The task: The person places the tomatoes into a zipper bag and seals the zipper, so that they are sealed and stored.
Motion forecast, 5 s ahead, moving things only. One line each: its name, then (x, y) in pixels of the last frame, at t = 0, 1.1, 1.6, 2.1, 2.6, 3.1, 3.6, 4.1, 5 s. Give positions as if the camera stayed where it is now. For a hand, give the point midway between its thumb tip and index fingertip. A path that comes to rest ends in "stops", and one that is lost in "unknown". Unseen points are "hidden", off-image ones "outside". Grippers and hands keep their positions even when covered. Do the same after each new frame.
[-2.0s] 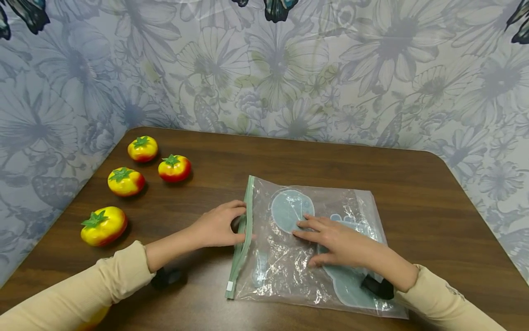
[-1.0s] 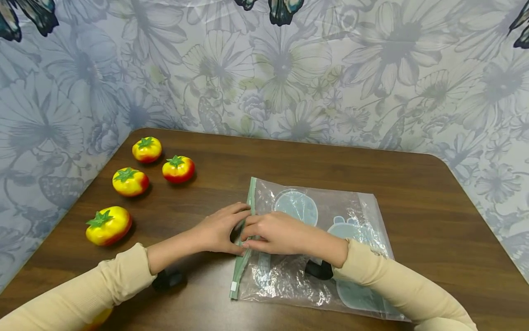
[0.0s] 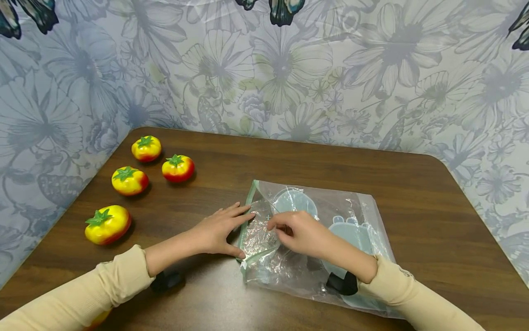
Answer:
yellow and red tomato: (94, 311) (94, 311) (94, 311) (94, 311) (94, 311) (94, 311) (94, 311) (94, 311) (93, 297)
left hand: (249, 236) (251, 238) (251, 237) (251, 234) (247, 226) (224, 228) (164, 254) (117, 288) (95, 297)
right hand: (271, 232) (276, 219) (278, 217) (280, 215) (279, 217) stops

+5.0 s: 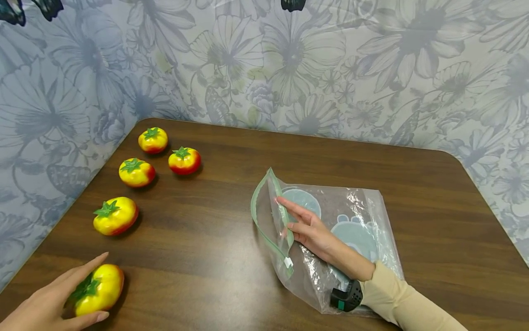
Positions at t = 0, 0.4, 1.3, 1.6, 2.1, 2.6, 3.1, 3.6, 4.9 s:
yellow and red tomato: (98, 290) (126, 263) (214, 231) (222, 227) (235, 216) (255, 205) (271, 206) (264, 217) (268, 220)
left hand: (103, 284) (129, 264) (216, 229) (225, 225) (238, 215) (259, 202) (273, 206) (266, 216) (267, 217)

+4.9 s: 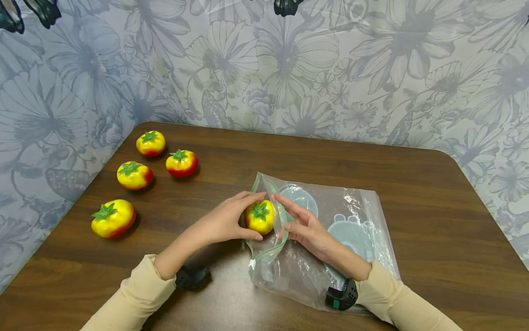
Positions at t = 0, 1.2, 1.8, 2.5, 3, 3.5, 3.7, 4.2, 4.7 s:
yellow and red tomato: (261, 216) (269, 216) (274, 217) (278, 215) (277, 215) (280, 214) (280, 213) (283, 210) (282, 206)
left hand: (263, 216) (267, 214) (272, 217) (274, 214) (273, 215) (274, 213) (273, 213) (273, 212) (256, 206)

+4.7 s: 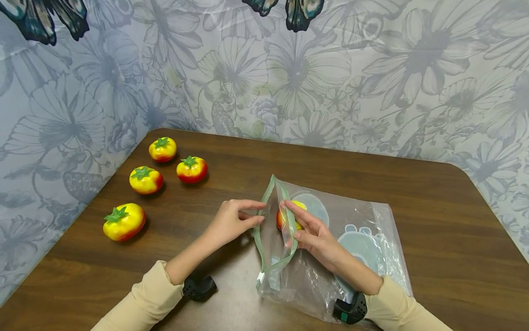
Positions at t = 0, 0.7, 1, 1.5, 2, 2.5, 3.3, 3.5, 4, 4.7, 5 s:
yellow and red tomato: (125, 222) (125, 222) (125, 222) (125, 222) (125, 222) (125, 222) (128, 217) (131, 216) (136, 213) (161, 211) (179, 212)
left hand: (264, 215) (213, 206) (189, 203) (145, 198) (116, 199) (124, 202) (130, 211) (132, 210) (137, 206) (166, 206) (184, 208)

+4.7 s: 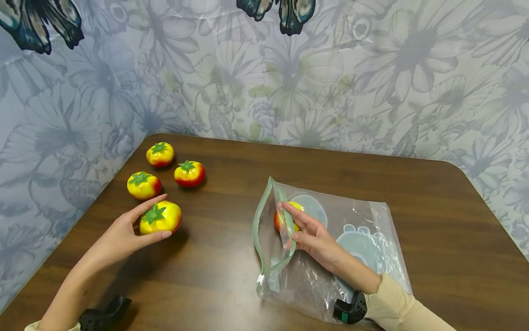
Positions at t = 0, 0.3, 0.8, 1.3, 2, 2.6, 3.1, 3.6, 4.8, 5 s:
clear zipper bag with green seal: (328, 253) (328, 253) (325, 258) (325, 257) (325, 256) (325, 256) (324, 256) (320, 262) stops
yellow and red tomato: (160, 220) (178, 220) (208, 221) (240, 223) (255, 230) (257, 231) (256, 234) (252, 238) (261, 239) (262, 239)
left hand: (165, 213) (183, 215) (217, 218) (248, 221) (263, 228) (265, 230) (263, 233) (260, 238) (269, 238) (261, 236)
right hand: (287, 220) (287, 221) (284, 224) (283, 224) (284, 223) (284, 223) (282, 224) (278, 228) stops

